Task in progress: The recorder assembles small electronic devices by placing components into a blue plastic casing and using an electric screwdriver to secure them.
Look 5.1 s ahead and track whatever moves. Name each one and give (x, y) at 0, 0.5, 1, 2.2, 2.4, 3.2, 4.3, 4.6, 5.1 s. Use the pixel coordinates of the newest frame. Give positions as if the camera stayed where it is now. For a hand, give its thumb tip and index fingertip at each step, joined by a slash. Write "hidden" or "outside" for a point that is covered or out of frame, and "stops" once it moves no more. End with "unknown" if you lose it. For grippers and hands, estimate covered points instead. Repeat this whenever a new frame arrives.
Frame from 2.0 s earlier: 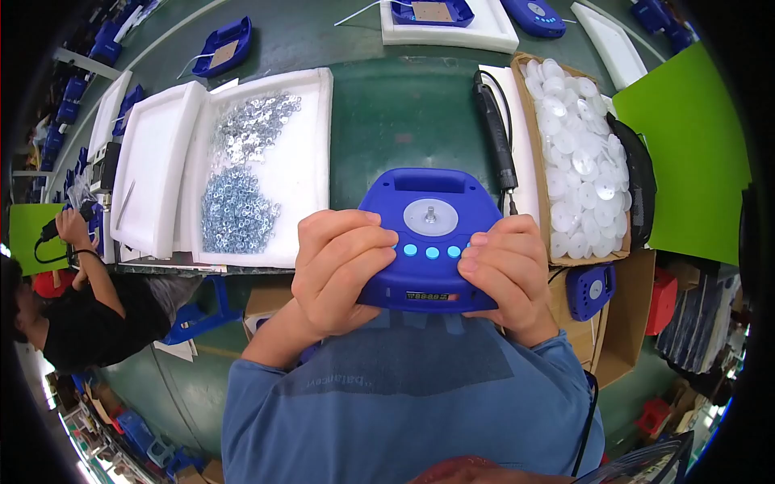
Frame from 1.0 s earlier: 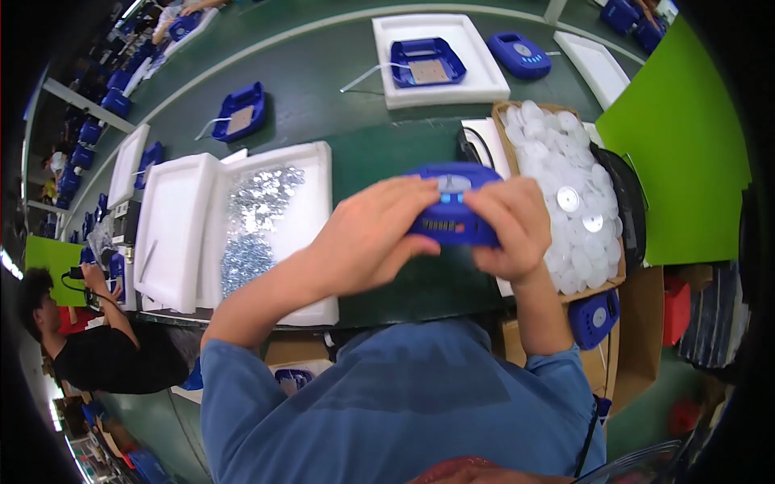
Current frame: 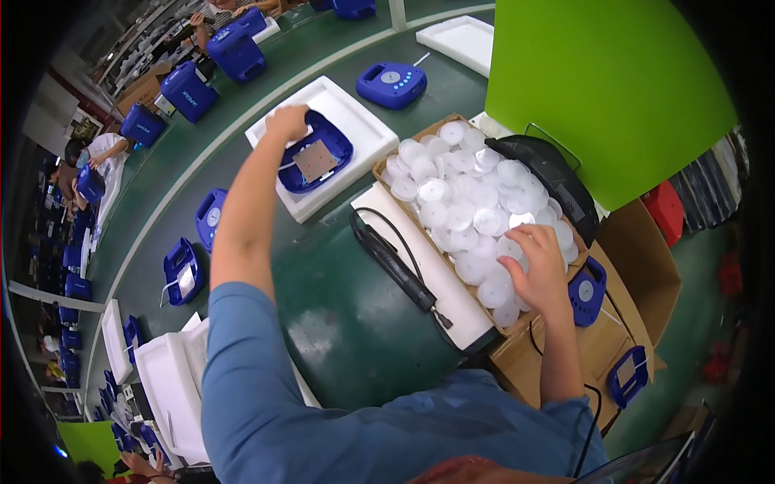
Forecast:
blue plastic casing: (315, 152) (351, 303) (370, 355) (381, 337) (383, 336) (383, 344) (381, 334) (383, 333) (401, 339)
white plastic disc: hidden hidden (446, 164) (369, 347) (374, 346) (371, 354) (373, 347) stops
left hand: (297, 123)/(304, 103) (302, 263)/(304, 254) (332, 331)/(331, 331) (380, 396)/(372, 377) (384, 397)/(373, 377) (402, 390)/(369, 368) (410, 380)/(375, 361) stops
right hand: (502, 261)/(508, 237) (450, 174)/(446, 166) (443, 170)/(441, 161) (373, 339)/(377, 337) (384, 341)/(385, 339) (397, 346)/(363, 347) (339, 339)/(333, 342) (380, 342)/(372, 342) (304, 379)/(299, 377)

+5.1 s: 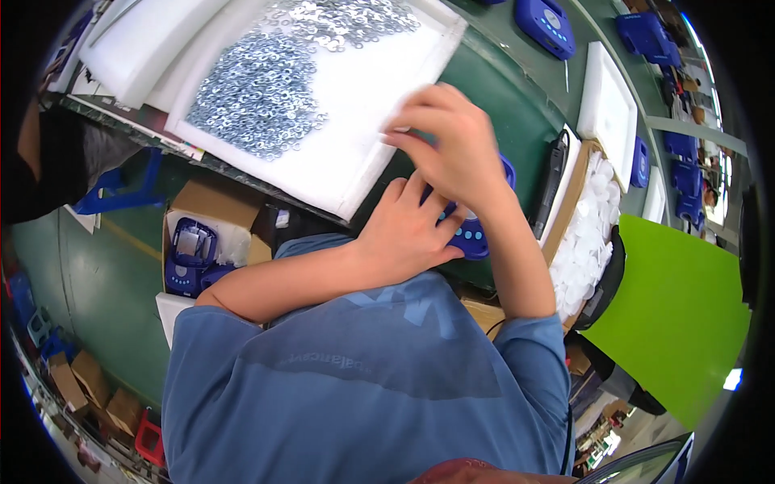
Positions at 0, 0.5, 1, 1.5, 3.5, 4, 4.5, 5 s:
blue plastic casing: (472, 220) (470, 210) (460, 194) (456, 193) (460, 194) (459, 193) (450, 196) (449, 196)
black electric screwdriver: (551, 179) (551, 179) (551, 179) (551, 179) (575, 226) (575, 222) (553, 188) (543, 189)
left hand: (447, 254)/(458, 211) (448, 257)/(462, 212) (444, 254)/(456, 213) (441, 252)/(455, 210) (444, 256)/(457, 213) (443, 253)/(458, 211) (399, 250)/(425, 232) (417, 248)/(437, 227)
right hand: (393, 138)/(392, 130) (382, 124)/(378, 114) (473, 210)/(475, 199) (480, 207)/(479, 194) (562, 217)/(560, 181) (566, 222)/(571, 158) (549, 171)/(551, 183) (458, 268)/(487, 238)

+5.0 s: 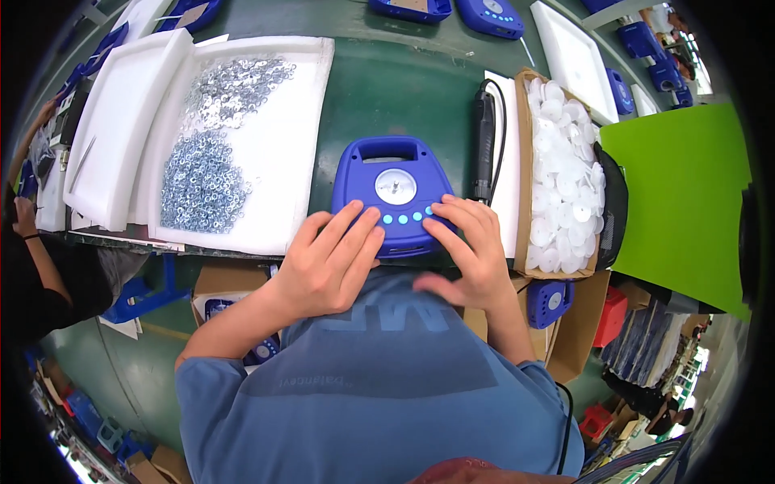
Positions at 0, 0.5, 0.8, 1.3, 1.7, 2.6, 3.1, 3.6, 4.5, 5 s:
blue plastic casing: (392, 196) (392, 205) (392, 205) (410, 221) (419, 221) outside outside outside hidden hidden
blue plastic casing: (409, 7) (409, 7) (409, 7) (409, 7) (409, 7) (409, 7) (428, 8) outside (394, 204) (396, 198)
white plastic disc: (395, 186) (398, 192) (399, 190) hidden hidden outside outside hidden hidden hidden
white plastic disc: hidden hidden hidden hidden hidden hidden hidden hidden (415, 191) (393, 197)
left hand: (369, 257)/(374, 232) (353, 244)/(373, 226) (364, 237)/(374, 224) (378, 227)/(394, 193) (386, 215)/(402, 186) (307, 1)/outside (480, 12)/(472, 2) outside (357, 205)/(342, 208) (358, 205)/(336, 205)
right hand: (425, 259)/(434, 220) (437, 246)/(429, 226) (438, 242)/(431, 221) (444, 223)/(439, 193) (448, 214)/(454, 189) (532, 210)/(555, 193) (515, 222)/(534, 208) (560, 166)/(567, 155) (431, 211)/(423, 198) (409, 226)/(405, 210)

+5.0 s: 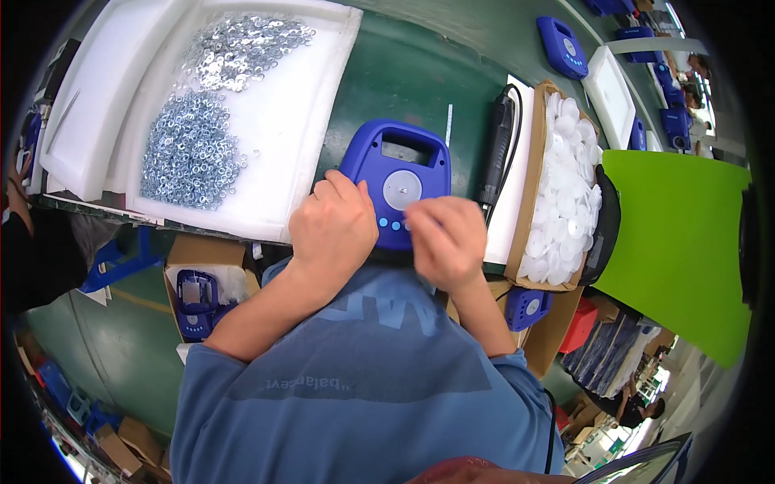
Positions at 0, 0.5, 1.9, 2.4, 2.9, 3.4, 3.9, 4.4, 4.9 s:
left hand: (361, 190)/(338, 188) (390, 240)/(389, 204) (379, 234)/(390, 201) (386, 223)/(391, 197) (394, 221)/(395, 204) (387, 223)/(391, 199) (388, 223)/(388, 204) (392, 223)/(395, 203) (384, 223)/(392, 199)
right hand: (414, 221)/(414, 205) (419, 210)/(408, 185) (417, 214)/(408, 190) (354, 137)/(350, 122) (292, 93)/(286, 88) (417, 188)/(416, 181) (397, 178)/(391, 169) (312, 138)/(307, 133) (412, 193)/(412, 187)

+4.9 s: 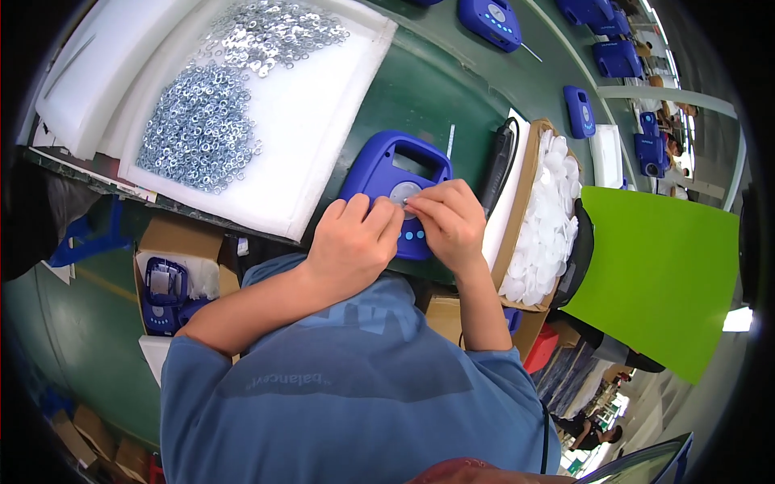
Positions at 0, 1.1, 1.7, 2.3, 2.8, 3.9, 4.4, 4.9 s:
blue plastic casing: (396, 194) (412, 199) (386, 189) (389, 188) (421, 206) (482, 229) (495, 233) (529, 255)
black electric screwdriver: (498, 167) (558, 241) (504, 208) (504, 221) (543, 191) (501, 177) stops
white plastic disc: (406, 198) (404, 200) (409, 200) (408, 201) (405, 198) (448, 193) (464, 198) hidden
left hand: (382, 233)/(394, 210) (380, 232)/(393, 209) (389, 229)/(392, 216) (381, 238)/(397, 210) (375, 262)/(387, 219) (382, 214)/(417, 197) (394, 204)/(434, 187) (432, 211)/(478, 198)
right hand: (412, 207)/(415, 201) (588, 278)/(582, 188) (505, 212)/(524, 155) (496, 241)/(496, 169) (554, 159)/(552, 164) (444, 234)/(454, 215) (459, 227)/(471, 204) (478, 229)/(501, 212)

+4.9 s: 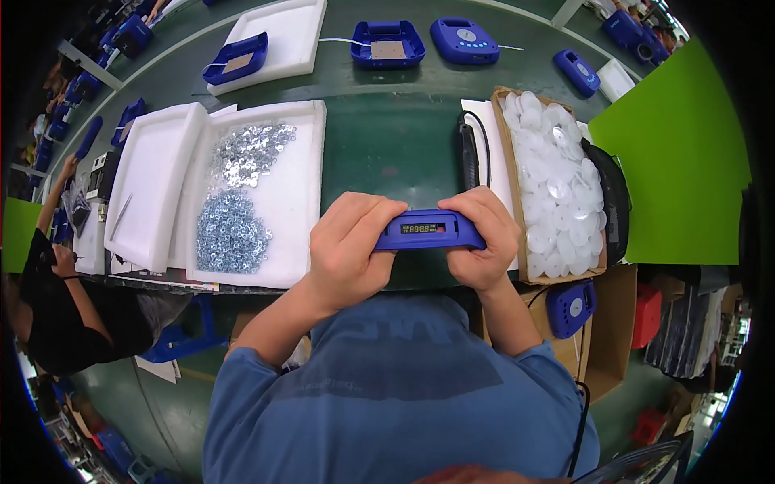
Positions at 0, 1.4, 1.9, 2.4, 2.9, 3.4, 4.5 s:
blue plastic casing: (425, 229) (331, 9) (331, 9) (331, 9) hidden hidden hidden
blue plastic casing: (387, 45) (400, 45) (475, 18) (396, 227) (387, 229) (379, 228) (377, 233)
white plastic disc: hidden hidden hidden (525, 138) (403, 231) (397, 234) (403, 231)
left hand: (382, 231)/(398, 204) (440, 42)/(432, 36) (442, 9)/outside (364, 215)/(359, 209) (370, 234)/(348, 209) (396, 271)/(389, 244) (406, 266)/(395, 242)
right hand: (443, 226)/(442, 202) (494, 227)/(504, 205) (543, 157)/(546, 147) (522, 147)/(523, 130) (413, 220)/(409, 214) (408, 221)/(407, 216) (284, 170)/(280, 167)

